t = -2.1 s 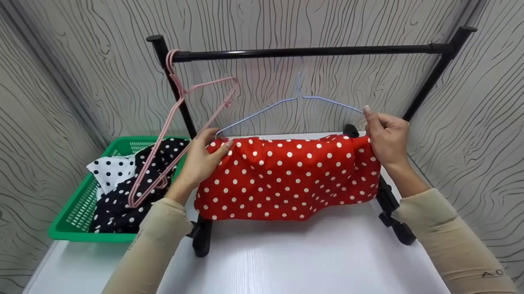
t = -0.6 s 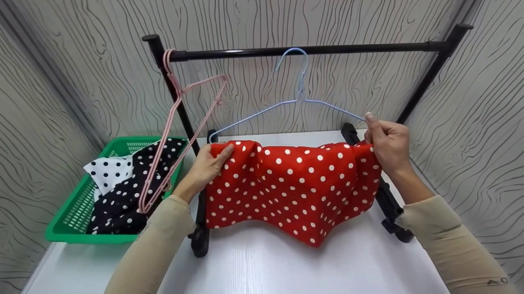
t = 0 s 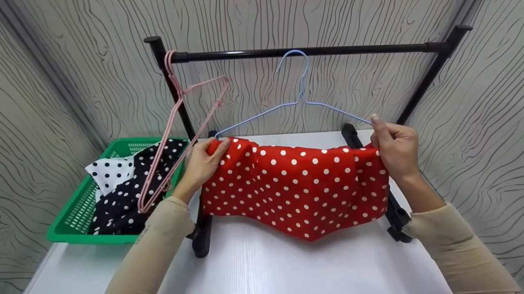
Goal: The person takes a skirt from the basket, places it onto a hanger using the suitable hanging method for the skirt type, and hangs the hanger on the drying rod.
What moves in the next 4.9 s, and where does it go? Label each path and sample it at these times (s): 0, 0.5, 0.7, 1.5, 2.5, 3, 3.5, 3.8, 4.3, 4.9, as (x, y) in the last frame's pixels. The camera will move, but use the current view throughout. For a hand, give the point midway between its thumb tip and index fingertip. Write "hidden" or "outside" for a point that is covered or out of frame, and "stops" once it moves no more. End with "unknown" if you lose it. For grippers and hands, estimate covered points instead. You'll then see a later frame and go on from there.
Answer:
red polka-dot skirt: (295, 188) (319, 178) (328, 176) (348, 154) (374, 157) (377, 157) (378, 157) (379, 160) stops
light blue wire hanger: (300, 102) (327, 89) (333, 85) (372, 75) (405, 82) (411, 84) (417, 86) stops
left hand: (234, 153) (283, 142) (314, 144) (369, 151) (403, 175) (407, 182) (411, 190) (402, 208) (376, 196) (277, 186)
right hand: (382, 140) (404, 144) (411, 147) (432, 152) (443, 157) (437, 153) (444, 154) (451, 161) (454, 166) (461, 161)

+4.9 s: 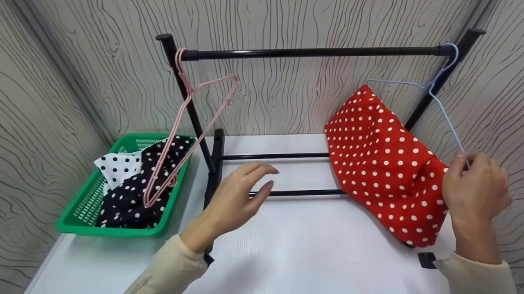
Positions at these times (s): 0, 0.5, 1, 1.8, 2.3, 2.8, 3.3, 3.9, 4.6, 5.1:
black polka-dot skirt: (139, 188) (139, 188) (139, 188) (152, 181) (155, 181) (138, 173) (108, 158) (149, 196) (138, 192) (104, 184)
left hand: (282, 186) (185, 181) (131, 171) (153, 202) (151, 197) (132, 191) (106, 184) (154, 197) (136, 218) (96, 220)
right hand: (471, 166) (468, 161) (387, 159) (254, 181) (232, 187) (219, 191) (170, 201) (161, 203) (160, 207) (156, 210)

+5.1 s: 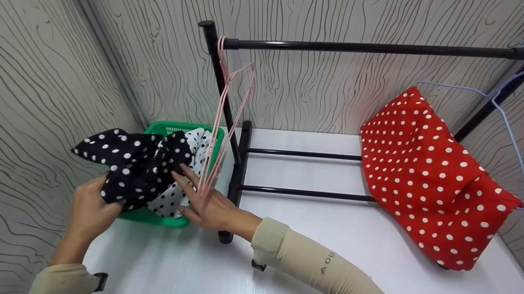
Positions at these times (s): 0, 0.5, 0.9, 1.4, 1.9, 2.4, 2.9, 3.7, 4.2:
black polka-dot skirt: (138, 166) (121, 187) (136, 176) (172, 194) (199, 214) (223, 213) (253, 216) (312, 208) (350, 181)
left hand: (128, 199) (108, 219) (122, 210) (170, 201) (216, 217) (230, 227) (241, 208) (281, 215) (290, 223)
right hand: (183, 196) (195, 233) (213, 240) (215, 219) (210, 216) (232, 217) (262, 222) (337, 208) (377, 187)

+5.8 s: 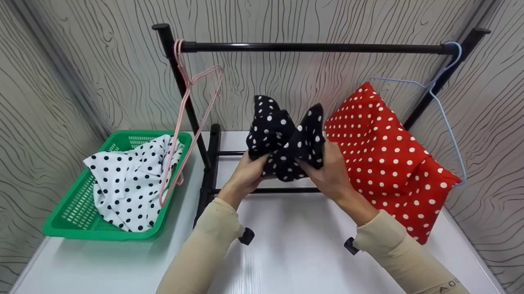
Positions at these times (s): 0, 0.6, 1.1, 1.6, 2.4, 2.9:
black polka-dot skirt: (285, 143) (283, 136) (278, 129) (284, 130) (307, 136) (296, 132)
left hand: (282, 156) (263, 141) (271, 139) (271, 134) (278, 136) (257, 160)
right hand: (308, 159) (312, 192) (303, 145) (297, 123) (316, 102) (324, 97)

